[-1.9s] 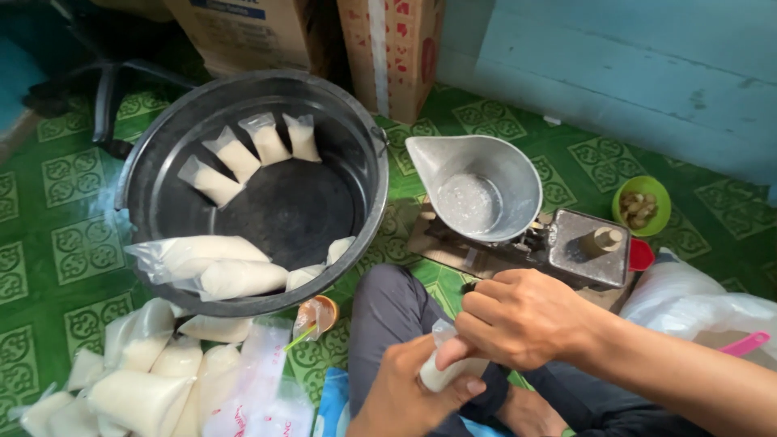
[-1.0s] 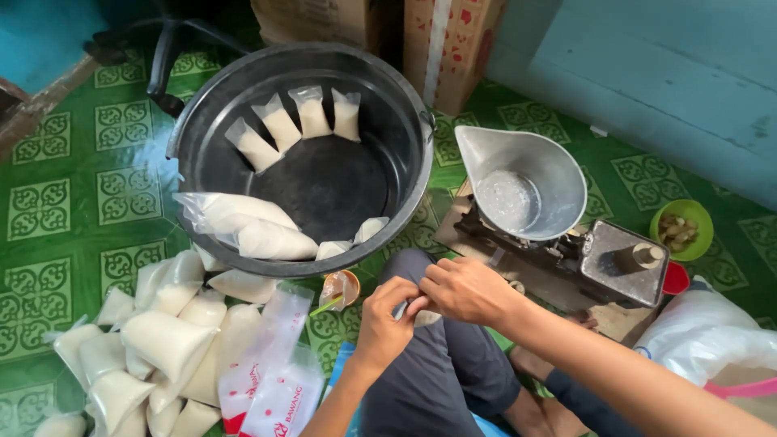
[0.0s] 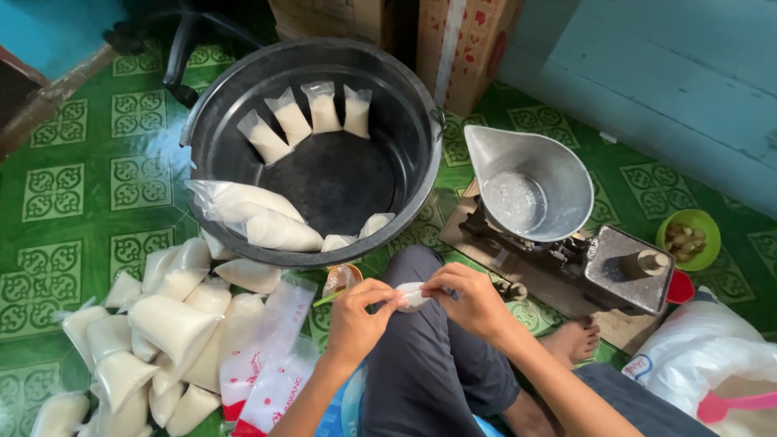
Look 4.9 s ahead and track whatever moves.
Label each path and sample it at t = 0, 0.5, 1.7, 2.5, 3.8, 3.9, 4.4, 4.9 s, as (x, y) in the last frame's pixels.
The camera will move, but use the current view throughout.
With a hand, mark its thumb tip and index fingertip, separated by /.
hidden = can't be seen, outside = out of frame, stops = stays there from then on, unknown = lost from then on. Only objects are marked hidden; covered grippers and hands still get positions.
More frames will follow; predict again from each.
small clear plastic bag of white sugar: (413, 297) (421, 297) (429, 298) (434, 299) (433, 313) (433, 319) (441, 333) (434, 315)
left hand: (402, 302)/(397, 295) (419, 308)/(403, 277) (407, 307)/(399, 297) (404, 298)/(406, 293) (410, 307)/(407, 313) (408, 311)/(404, 318) (414, 324)/(420, 327) (411, 314)/(409, 321)
right hand: (434, 297)/(426, 290) (424, 293)/(426, 295) (434, 296)/(437, 296) (434, 318)/(438, 271) (435, 313)/(456, 309) (438, 319)/(457, 313) (454, 333)/(464, 330) (449, 319)/(463, 324)

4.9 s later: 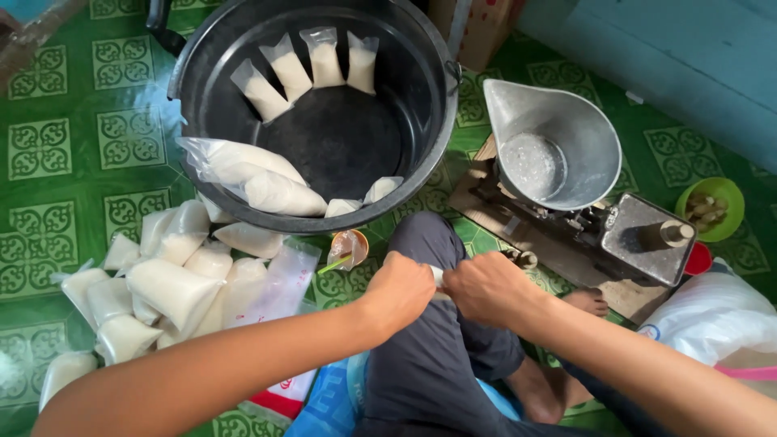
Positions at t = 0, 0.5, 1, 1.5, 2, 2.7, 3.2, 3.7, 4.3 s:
small clear plastic bag of white sugar: (438, 283) (438, 287) (445, 298) (444, 298) (433, 294) (430, 291) (430, 290) (427, 287) (462, 236)
left hand: (415, 282)/(413, 288) (417, 283)/(409, 286) (441, 293)/(444, 323) (445, 296)/(447, 325) (433, 294)/(443, 315) (432, 296)/(440, 317) (432, 296)/(439, 316) (428, 295)/(433, 317) (451, 235)/(430, 240)
right hand: (454, 286)/(469, 292) (455, 283)/(465, 284) (451, 293)/(457, 317) (453, 296)/(456, 315) (451, 296)/(448, 314) (448, 294)/(445, 315) (447, 295)/(446, 315) (449, 294)/(449, 313) (452, 255)/(463, 253)

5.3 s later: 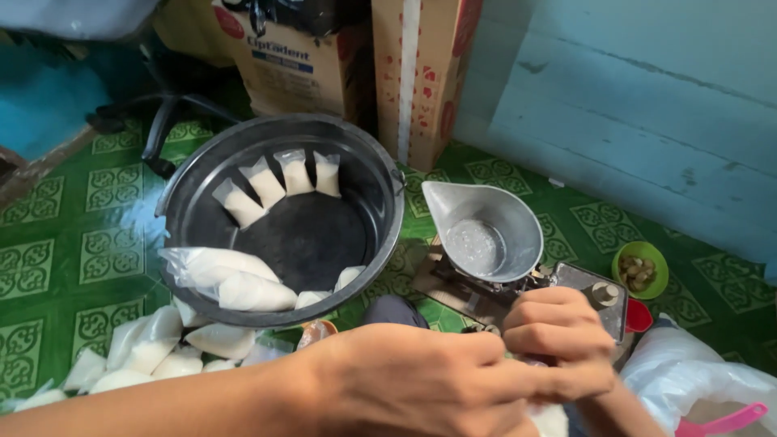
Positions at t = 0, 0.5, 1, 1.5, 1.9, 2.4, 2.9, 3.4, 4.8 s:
small clear plastic bag of white sugar: (546, 419) (461, 397) (447, 366) (464, 384) (436, 317) (544, 376) (402, 317) (408, 335) (407, 336)
left hand: (507, 392)/(493, 393) (432, 387)/(409, 380) (435, 352)/(408, 371) (454, 371)/(445, 403) (439, 327)/(429, 346) (489, 391)/(469, 386) (403, 346)/(391, 350) (398, 332)/(402, 352) (405, 329)/(403, 328)
right hand: (510, 374)/(516, 372) (477, 351)/(473, 349) (477, 340)/(485, 336) (488, 371)/(514, 385) (448, 330)/(463, 344) (451, 353)/(455, 359) (429, 338)/(428, 333) (427, 323)/(428, 346) (414, 331)/(415, 324)

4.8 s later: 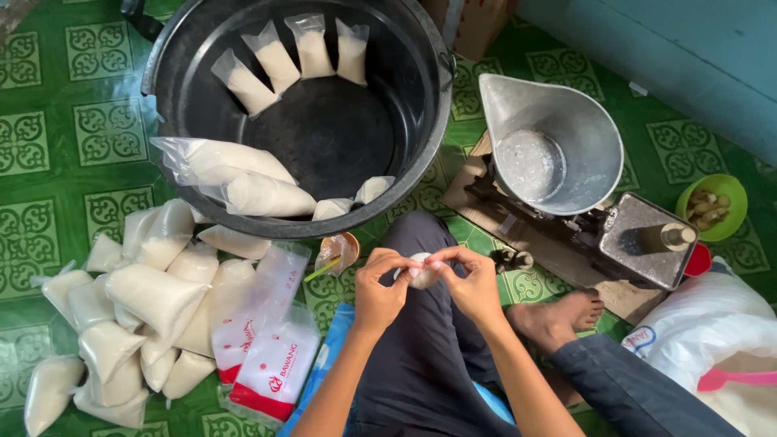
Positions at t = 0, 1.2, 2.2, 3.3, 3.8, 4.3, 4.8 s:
left hand: (420, 265)/(419, 264) (420, 272)/(417, 246) (420, 269)/(414, 240) (421, 265)/(418, 269) (411, 260)/(409, 252) (421, 265)/(415, 264) (410, 257)/(409, 273)
right hand: (428, 265)/(430, 259) (423, 268)/(422, 263) (433, 273)/(434, 269) (428, 263)/(433, 269) (438, 262)/(440, 267) (427, 269)/(433, 267) (438, 256)/(447, 267)

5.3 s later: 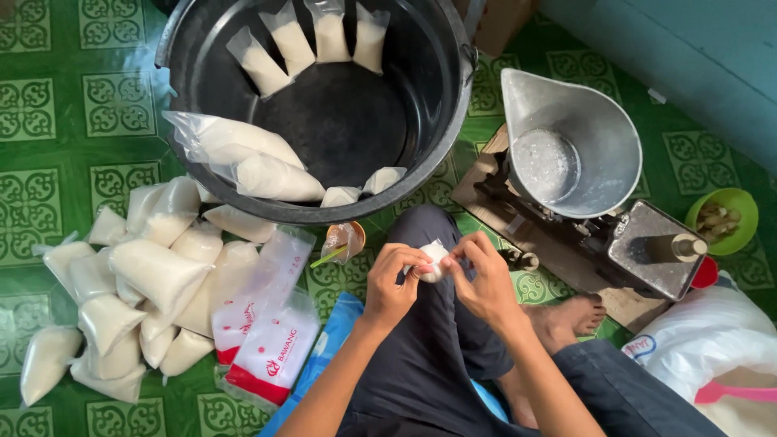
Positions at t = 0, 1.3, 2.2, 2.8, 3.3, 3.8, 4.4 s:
left hand: (434, 260)/(427, 267) (437, 262)/(432, 251) (429, 258)/(424, 252) (432, 254)/(419, 241) (429, 261)/(420, 237) (429, 265)/(424, 241) (428, 257)/(436, 252)
right hand: (443, 253)/(453, 260) (437, 249)/(435, 250) (432, 254)/(433, 250) (446, 242)/(433, 253) (444, 240)/(430, 255) (440, 262)/(441, 260) (428, 263)/(435, 262)

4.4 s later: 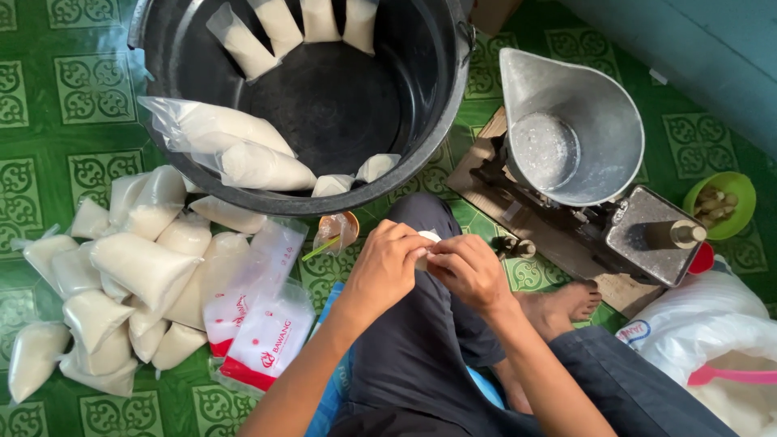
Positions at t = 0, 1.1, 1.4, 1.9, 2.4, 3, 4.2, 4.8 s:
small clear plastic bag of white sugar: (426, 249) (423, 247) (424, 248) (427, 249) (425, 252) (447, 276) (224, 339) (24, 359)
left hand: (424, 251)/(431, 247) (412, 233)/(411, 238) (430, 243)/(423, 239) (434, 234)/(419, 242) (362, 240)/(382, 235) (134, 428)/(132, 433) outside outside
right hand: (423, 258)/(430, 257) (433, 249)/(433, 255) (434, 249)/(434, 248) (436, 247)/(433, 255) (408, 266)/(432, 230) (462, 238)/(423, 238) (214, 321)/(201, 307) (28, 379)/(15, 317)

